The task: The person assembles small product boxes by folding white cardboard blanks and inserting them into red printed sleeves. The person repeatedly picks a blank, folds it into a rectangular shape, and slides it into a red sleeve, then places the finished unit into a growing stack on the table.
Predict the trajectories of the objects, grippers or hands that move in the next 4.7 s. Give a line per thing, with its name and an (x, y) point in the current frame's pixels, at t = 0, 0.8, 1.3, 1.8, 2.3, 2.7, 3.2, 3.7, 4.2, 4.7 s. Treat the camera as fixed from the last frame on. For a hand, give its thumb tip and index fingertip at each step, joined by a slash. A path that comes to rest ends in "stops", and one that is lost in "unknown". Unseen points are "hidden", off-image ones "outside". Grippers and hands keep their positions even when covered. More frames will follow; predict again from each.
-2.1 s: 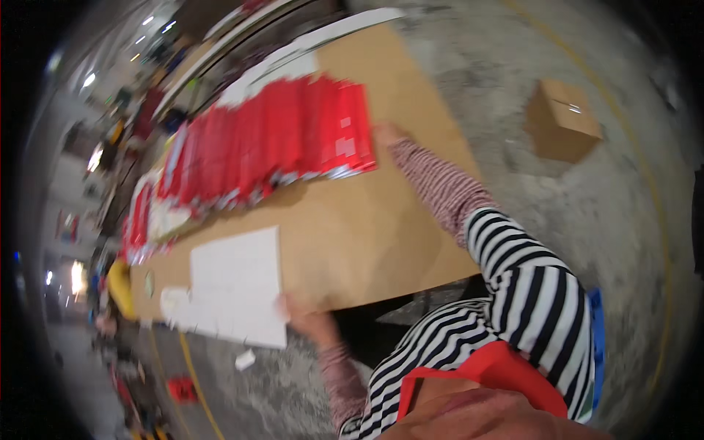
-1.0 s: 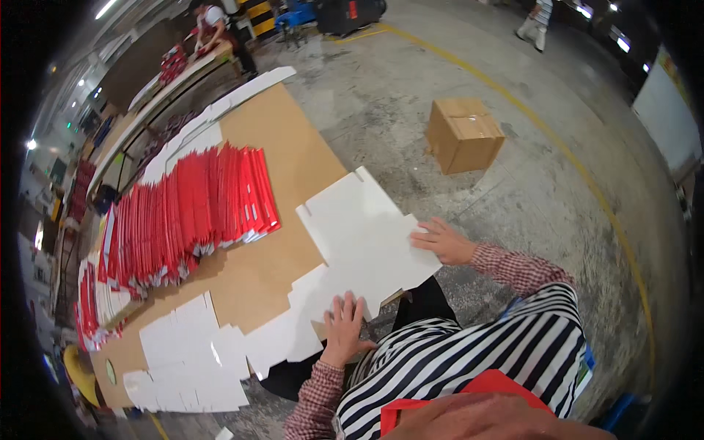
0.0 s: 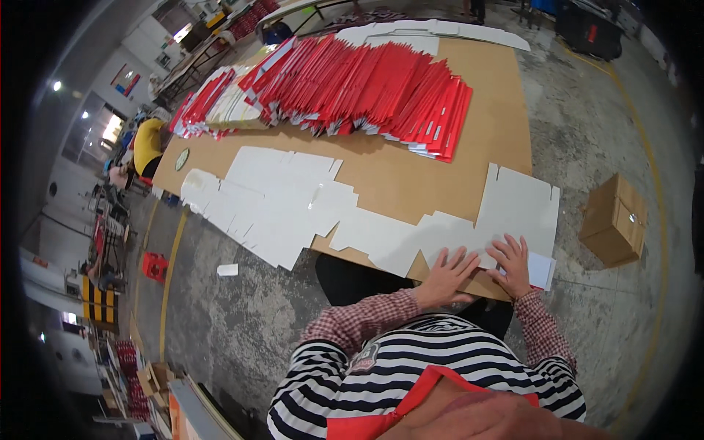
red and white cardboard box blank: (484, 236) (488, 243) (450, 220) (443, 221) (450, 233) (454, 239) (466, 230) (469, 230) (491, 202) (502, 198)
left hand: (467, 288)/(477, 256) (478, 309)/(495, 260) (413, 282)/(419, 264) (382, 251)/(373, 244) (373, 301)/(370, 272) (366, 267)/(358, 258) (435, 274)/(427, 225) (433, 254)/(437, 230) (471, 268)/(471, 235) (422, 249)/(412, 222)
right hand: (490, 268)/(494, 246) (562, 278)/(570, 273) (471, 252)/(450, 227) (450, 259)/(450, 237) (419, 284)/(407, 263) (423, 291)/(413, 270) (455, 272)/(449, 237) (495, 253)/(500, 233) (492, 258)/(504, 243) (549, 249)/(555, 230)

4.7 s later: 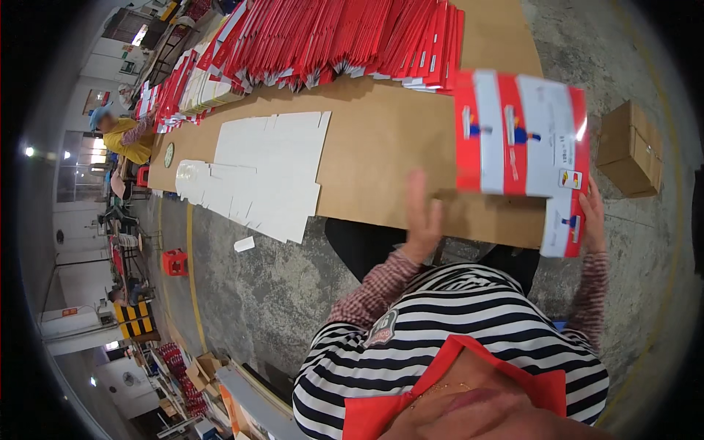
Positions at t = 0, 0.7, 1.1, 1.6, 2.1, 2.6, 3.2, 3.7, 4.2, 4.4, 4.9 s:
red and white cardboard box blank: (526, 141) (456, 55) stops
red and white cardboard box blank: (264, 176) (264, 176) (260, 174) (456, 199) (479, 177) (481, 174) (527, 186) (491, 150) (479, 160) (479, 169) (488, 175)
left hand: (438, 201)/(422, 173) (361, 203)/(345, 189) (299, 228)/(293, 220) (472, 253)/(479, 230) (490, 218)/(494, 197) (459, 210)/(456, 186) (509, 266)/(524, 214) (435, 202)/(426, 195) (414, 226)/(408, 204) (397, 250)/(398, 228) (416, 216)/(401, 204)
right hand: (574, 190)/(579, 168) (474, 55)/(473, 54) (496, 124)/(491, 114) (533, 228)/(530, 217) (529, 198)/(537, 169) (502, 218)/(498, 194) (541, 193)/(556, 172) (497, 199)/(495, 170) (441, 218)/(429, 195) (443, 237)/(428, 214) (448, 243)/(435, 219)

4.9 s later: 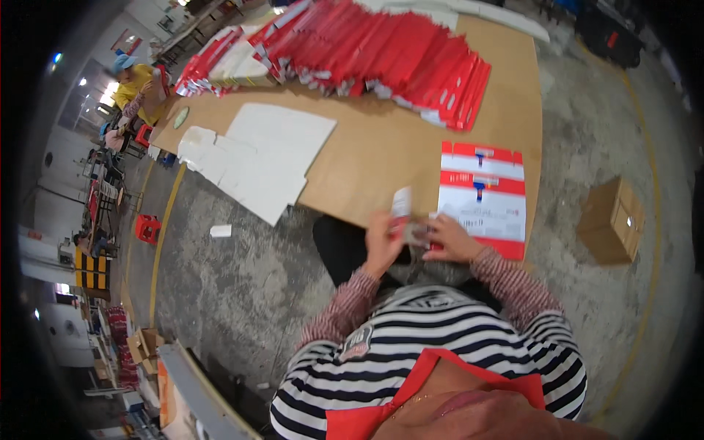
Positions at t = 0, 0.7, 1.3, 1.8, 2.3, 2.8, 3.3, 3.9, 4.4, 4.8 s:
red and white cardboard box blank: (477, 202) (483, 195) (484, 197) (485, 200) (491, 197) (496, 189) (468, 103) stops
red and white cardboard box blank: (264, 156) (264, 156) (264, 156) (264, 156) (264, 156) (264, 156) (264, 156) (263, 161) (461, 211) (476, 212)
left hand: (405, 230)/(395, 215) (438, 244)/(432, 194) (439, 244)/(434, 198) (438, 241)/(434, 199) (444, 207)/(447, 184) (405, 205)/(393, 182) (320, 191)/(309, 178) (287, 196)/(288, 195) (447, 285)/(467, 242) (462, 236)/(460, 228)
right hand: (428, 261)/(421, 238) (453, 246)/(455, 208) (452, 248)/(454, 212) (448, 248)/(449, 221) (532, 247)/(534, 235) (539, 217)/(540, 193) (509, 117)/(507, 114) (471, 180)/(466, 166) (523, 256)/(518, 244) (530, 253)/(535, 234)

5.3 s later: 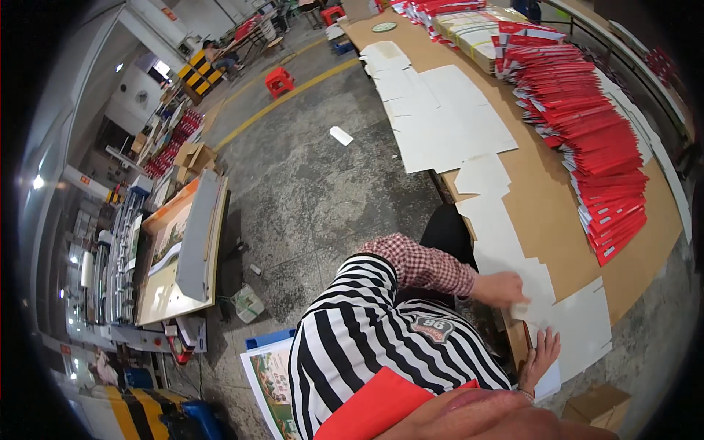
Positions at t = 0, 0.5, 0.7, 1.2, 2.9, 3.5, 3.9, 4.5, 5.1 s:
red and white cardboard box blank: (550, 313) (555, 318) (552, 341) (561, 328) (561, 305) (566, 306) (588, 341) (617, 247) (626, 243)
left hand: (507, 318)/(526, 302) (504, 352)/(541, 337) (496, 374)/(542, 363) (506, 293)/(505, 283) (505, 303)/(536, 268) (527, 286)/(544, 272) (529, 335)/(550, 322) (511, 251)/(520, 232) (434, 171)/(436, 168)
right hand: (531, 348)/(543, 331) (556, 396)/(571, 400) (557, 384)/(573, 379) (541, 334)/(573, 317) (516, 321)/(541, 295) (545, 342)/(565, 337) (537, 354)/(552, 356) (614, 246)/(623, 246) (594, 292)/(599, 283)

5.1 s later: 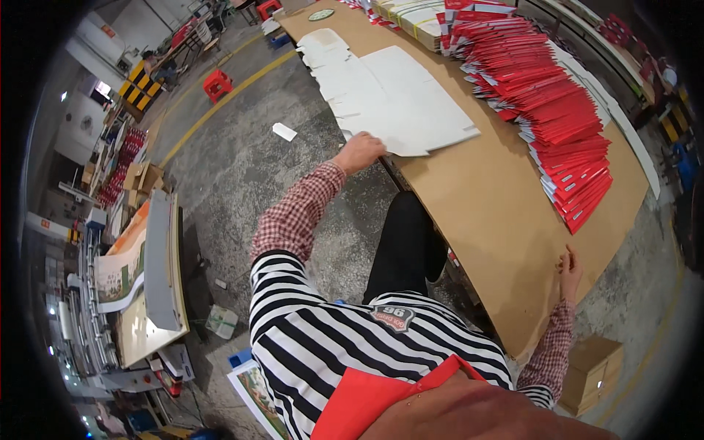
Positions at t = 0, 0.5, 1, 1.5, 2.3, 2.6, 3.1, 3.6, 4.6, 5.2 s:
red and white cardboard box blank: (387, 101) (516, 271) (525, 272) (528, 279) (534, 250) (513, 258) (518, 258) (515, 257) (517, 264) (521, 261)
left hand: (378, 159)/(381, 156) (463, 305)/(492, 290) (498, 297)/(515, 289) (488, 283)/(501, 274) (483, 330)/(500, 312) (456, 278)/(473, 260) (465, 241)/(469, 225) (441, 231)/(433, 223) (432, 221)/(407, 208) (471, 261)/(486, 241)
right hand: (565, 255)/(567, 245) (525, 348)/(527, 335) (533, 320)/(551, 306) (503, 316)/(515, 298) (524, 283)/(552, 269) (506, 296)/(517, 266) (504, 286)/(519, 268) (458, 251)/(473, 222) (470, 272)/(468, 249) (471, 280)/(475, 255)

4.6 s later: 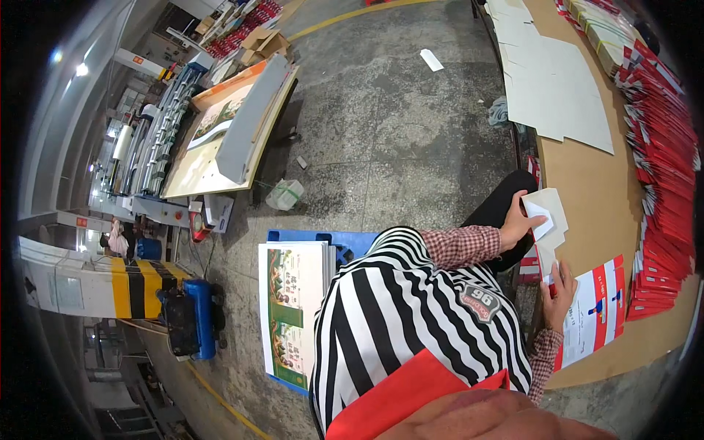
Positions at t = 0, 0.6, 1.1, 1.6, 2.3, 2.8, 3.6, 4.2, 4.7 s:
red and white cardboard box blank: (585, 308) (607, 296) (616, 321) (609, 329) (632, 373) (645, 351) (650, 316) stops
red and white cardboard box blank: (550, 82) (550, 82) (550, 82) (550, 82) (550, 82) (550, 82) (555, 89) (570, 254) (563, 323)
left hand: (544, 219)/(528, 192) (553, 277)/(576, 269) (555, 290)/(584, 275) (555, 287)/(580, 277) (555, 344)/(580, 336) (574, 242)/(586, 222) (530, 134)/(532, 125) (554, 335)/(559, 330) (532, 335)/(540, 337)
right hand: (543, 285)/(556, 265) (539, 293)/(556, 274) (546, 317)/(578, 307) (546, 316)/(570, 309) (538, 380)/(552, 388) (626, 344)/(631, 344) (606, 354)/(608, 350) (562, 340)/(582, 332) (536, 387)/(553, 392)

